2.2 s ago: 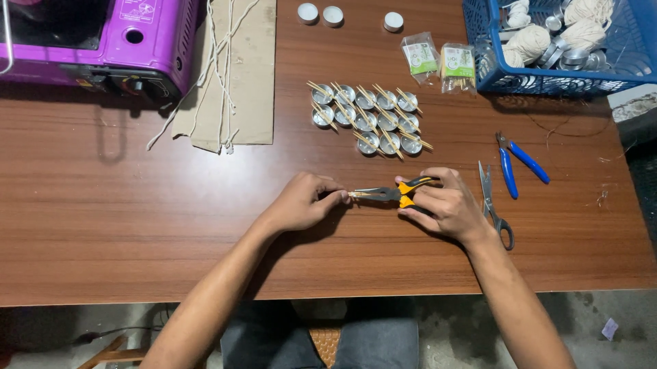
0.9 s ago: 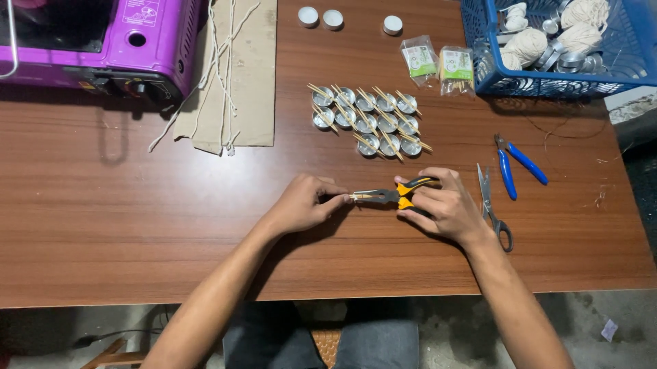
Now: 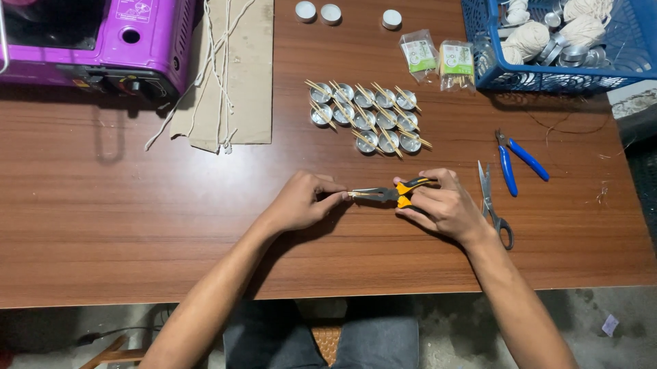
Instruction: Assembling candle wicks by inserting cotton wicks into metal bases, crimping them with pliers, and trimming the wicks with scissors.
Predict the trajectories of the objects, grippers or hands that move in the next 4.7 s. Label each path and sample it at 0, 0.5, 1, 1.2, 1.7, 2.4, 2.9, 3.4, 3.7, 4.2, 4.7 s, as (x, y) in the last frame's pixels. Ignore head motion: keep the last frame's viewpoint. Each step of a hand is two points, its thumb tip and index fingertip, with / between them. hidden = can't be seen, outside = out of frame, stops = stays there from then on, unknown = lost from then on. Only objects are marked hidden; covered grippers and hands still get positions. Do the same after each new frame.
yellow and black needle-nose pliers: (400, 195) (421, 174) (399, 180) (393, 181) (391, 184) (393, 190) stops
toothpick pair holding a wick: (352, 194) (352, 179) (338, 158) (345, 161) (351, 169) (353, 175) stops
left hand: (344, 194)/(354, 189) (345, 188)/(356, 181) (333, 166)/(341, 155) (338, 169)/(344, 158) (344, 176)/(351, 165) (350, 181)/(362, 173) (356, 187)/(369, 180) (354, 185)/(368, 176) (353, 187)/(366, 176) (351, 187)/(364, 178) (348, 184)/(364, 182)
right hand: (399, 207)/(417, 207) (415, 191)/(435, 197) (398, 196)/(400, 202) (393, 195)/(396, 203) (390, 196)/(395, 206) (392, 205)/(405, 203) (395, 209)/(394, 186) (398, 204)/(393, 191) (398, 204)/(393, 190) (405, 208)/(401, 181) (405, 206)/(403, 198)

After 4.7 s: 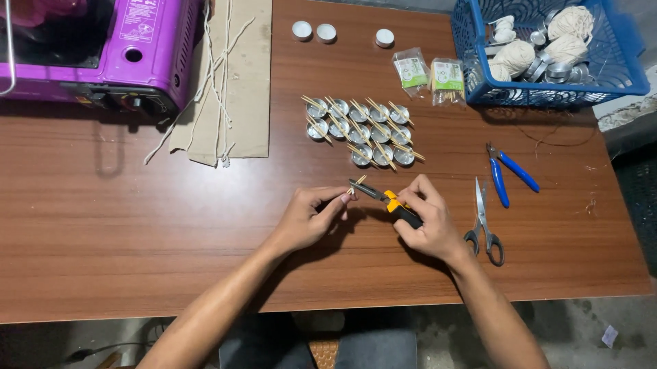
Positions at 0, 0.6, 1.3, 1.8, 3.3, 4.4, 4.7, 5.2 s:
toothpick pair holding a wick: (351, 190) (342, 191) (344, 208) (345, 209) (348, 214) stops
left hand: (345, 197)/(360, 195) (337, 194)/(348, 200) (339, 212)/(342, 223) (339, 213)/(345, 222) (341, 217)/(350, 217) stops
right hand: (401, 218)/(399, 210) (407, 212)/(413, 213) (401, 214)/(409, 218) (401, 213)/(411, 221) stops

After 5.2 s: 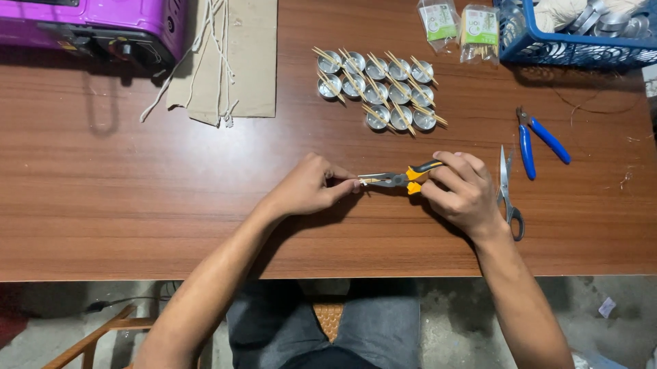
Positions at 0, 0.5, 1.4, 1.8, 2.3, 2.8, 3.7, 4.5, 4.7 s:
yellow and black needle-nose pliers: (410, 180) (409, 179) (408, 173) (409, 172) (404, 166) (395, 167) (394, 173) (459, 142) (515, 117)
toothpick pair holding a wick: (362, 181) (362, 179) (362, 173) (362, 171) (360, 162) (355, 157) (356, 162) (327, 123) (329, 129)
left hand: (355, 184)/(365, 183) (356, 182)/(366, 180) (356, 179)/(364, 180) (355, 179)/(362, 181) (355, 170)/(360, 171) (354, 166)/(359, 167) (356, 168)/(359, 169) (319, 130)/(331, 141) (325, 137)/(340, 143)
right hand: (426, 179)/(432, 190) (426, 177)/(432, 190) (426, 171)/(430, 184) (425, 169)/(430, 185) (413, 166)/(423, 181) (397, 177)/(412, 182) (405, 176)/(413, 187) (457, 155)/(466, 168) (497, 139)/(507, 142)

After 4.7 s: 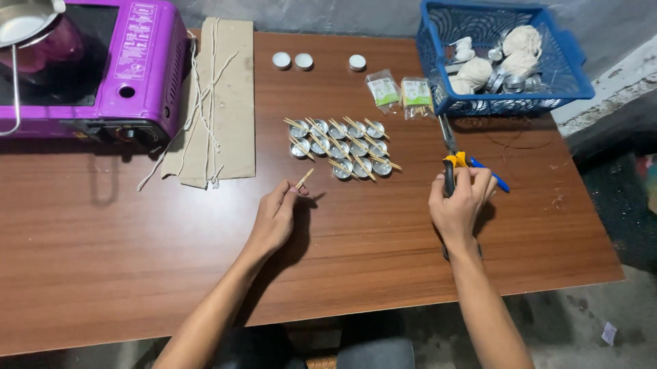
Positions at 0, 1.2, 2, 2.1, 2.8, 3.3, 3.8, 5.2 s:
yellow and black needle-nose pliers: (455, 159) (431, 147) stops
toothpick pair holding a wick: (301, 182) (317, 187) (319, 190) (319, 189) (323, 193) (320, 191) (315, 186) (305, 173)
black-handled scissors: (447, 249) (447, 249) (465, 211) (466, 203) (469, 196) stops
left hand: (297, 189)/(312, 193) (311, 197)/(313, 196) (310, 198)/(314, 199) (309, 199)/(313, 198) (315, 204)/(317, 205) (311, 201)/(312, 202) (307, 195)/(305, 201) (296, 184)/(300, 181)
right hand: (443, 178)/(451, 180) (424, 166)/(434, 155) (456, 216)/(465, 213) (460, 206)/(467, 203) (489, 95)/(494, 93) (470, 85)/(496, 93) (475, 81)/(484, 87) (333, 185)/(333, 183)

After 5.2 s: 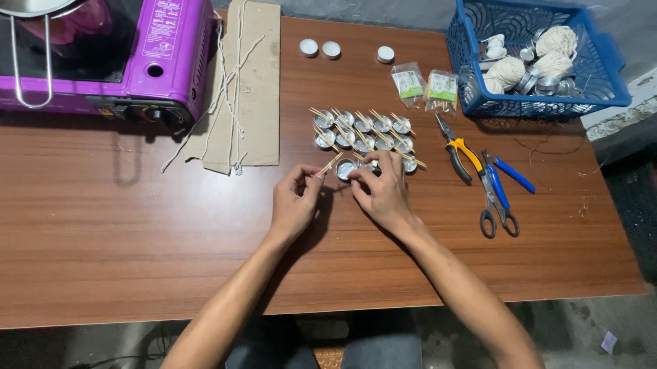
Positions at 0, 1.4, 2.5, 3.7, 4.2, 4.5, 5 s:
toothpick pair holding a wick: (328, 166) (341, 183) (347, 156) stops
left hand: (319, 176)/(323, 173) (334, 190)/(337, 190) (330, 180)/(334, 176) (327, 183)/(332, 195) (331, 187)/(335, 202) (335, 191)/(334, 207) (336, 190)/(332, 209)
right hand: (356, 179)/(356, 177) (358, 184)/(355, 179) (359, 168)/(364, 169) (362, 175)/(367, 173) (369, 178)/(371, 177) (371, 182)/(375, 178) (507, 120)/(519, 130)

